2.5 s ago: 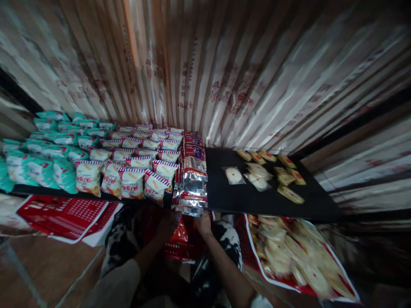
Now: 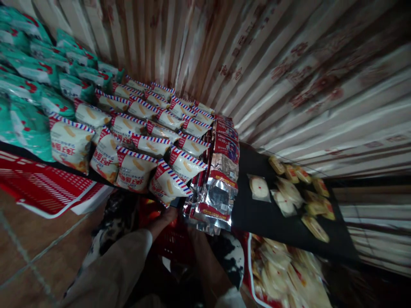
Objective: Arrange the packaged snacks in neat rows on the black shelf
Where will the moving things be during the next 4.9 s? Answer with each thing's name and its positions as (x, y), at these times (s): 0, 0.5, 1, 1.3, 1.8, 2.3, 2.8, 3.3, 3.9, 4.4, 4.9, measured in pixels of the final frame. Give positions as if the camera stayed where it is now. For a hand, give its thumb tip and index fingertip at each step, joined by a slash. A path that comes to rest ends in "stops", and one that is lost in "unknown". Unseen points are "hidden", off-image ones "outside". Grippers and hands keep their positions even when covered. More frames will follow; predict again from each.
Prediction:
red and silver foil snack packet: hidden hidden (175, 251) (184, 263) (203, 281) (245, 279) (265, 247) (231, 188) (226, 186) (241, 190) (230, 169)

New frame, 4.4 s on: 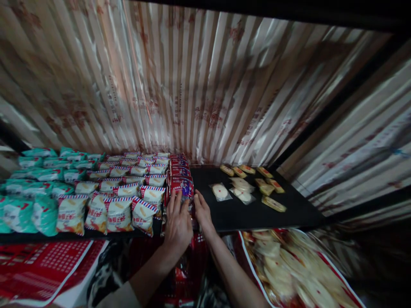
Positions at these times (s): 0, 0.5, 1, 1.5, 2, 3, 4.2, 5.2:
red and silver foil snack packet: (182, 193) (181, 186) (179, 187) (179, 187) (176, 188) (177, 186) (178, 191) (176, 196)
left hand: (186, 213)/(189, 200) (189, 193)/(188, 183) (186, 194)/(184, 184) (188, 195)/(185, 186) (186, 196)/(182, 185) (184, 194)/(183, 185) (188, 194)/(183, 184) (168, 247)/(169, 248)

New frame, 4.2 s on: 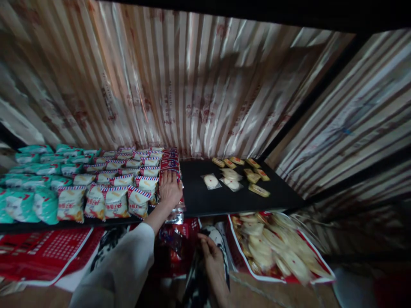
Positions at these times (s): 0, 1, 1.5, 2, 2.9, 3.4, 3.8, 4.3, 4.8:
red and silver foil snack packet: hidden hidden (169, 259) (174, 248) (187, 221) (191, 215) (205, 207) (201, 196) (177, 163)
left hand: (180, 182)/(176, 174) (164, 232)/(165, 233) unknown

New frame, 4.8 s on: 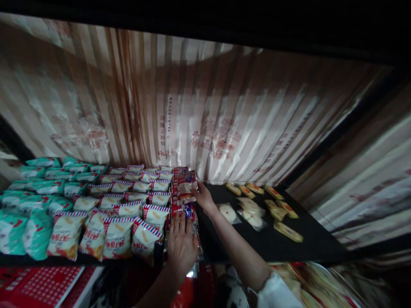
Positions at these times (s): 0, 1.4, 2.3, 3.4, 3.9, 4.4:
red and silver foil snack packet: (187, 187) (180, 179) stops
left hand: (194, 232)/(190, 217) (193, 231)/(190, 216) (191, 231)/(188, 215) (157, 302)/(159, 297) unknown
right hand: (193, 188)/(192, 184) (188, 181)/(186, 177) (203, 229)/(196, 219) outside/(160, 304) unknown

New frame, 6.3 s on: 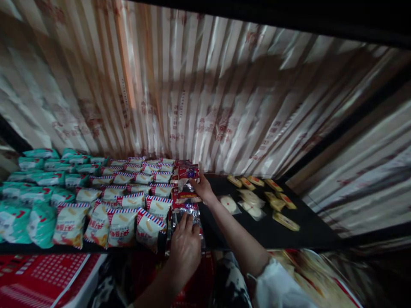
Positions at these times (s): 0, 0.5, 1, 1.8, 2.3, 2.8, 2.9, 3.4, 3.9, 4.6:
red and silver foil snack packet: (188, 181) (184, 177) (183, 177) (184, 176) (183, 175) (183, 175) (183, 175) (183, 174) (183, 182) (183, 182)
left hand: (198, 235)/(199, 226) (199, 235)/(199, 225) (199, 235)/(200, 225) (199, 234)/(200, 225) (200, 235)/(200, 224) (198, 232)/(199, 225) (198, 232)/(199, 225) (199, 233)/(199, 224) (195, 233)/(199, 224) (186, 247)/(187, 230)
right hand: (191, 179)/(192, 175) (186, 178)/(189, 168) (185, 178)/(187, 172) (177, 177)/(176, 171) (176, 177)/(175, 173) (174, 176)/(175, 171) (174, 176)/(174, 170) (174, 175)/(174, 169) (203, 187)/(199, 185) (201, 229)/(200, 227)

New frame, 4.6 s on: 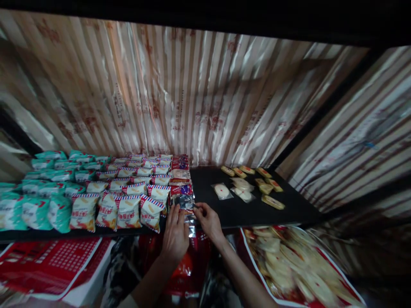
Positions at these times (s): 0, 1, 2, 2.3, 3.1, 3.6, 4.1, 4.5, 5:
red and silver foil snack packet: (183, 201) (185, 204) (209, 217) (217, 195) (183, 179) (183, 181) (181, 182) (181, 179) (181, 177)
left hand: (184, 222)/(185, 210) (186, 213)/(186, 200) (189, 188)/(186, 182) (188, 188)/(183, 180) (182, 214)/(185, 201) (180, 211)/(184, 200) (180, 214)/(183, 203) (181, 214)/(184, 203) (174, 184)/(180, 177)
right hand: (195, 207)/(195, 208) (196, 209)/(196, 207) (225, 223)/(223, 226) (232, 203)/(232, 207) (194, 185)/(193, 186) (194, 191)/(192, 187) (186, 187)/(183, 184) (171, 174)/(172, 168) (174, 172)/(174, 168)

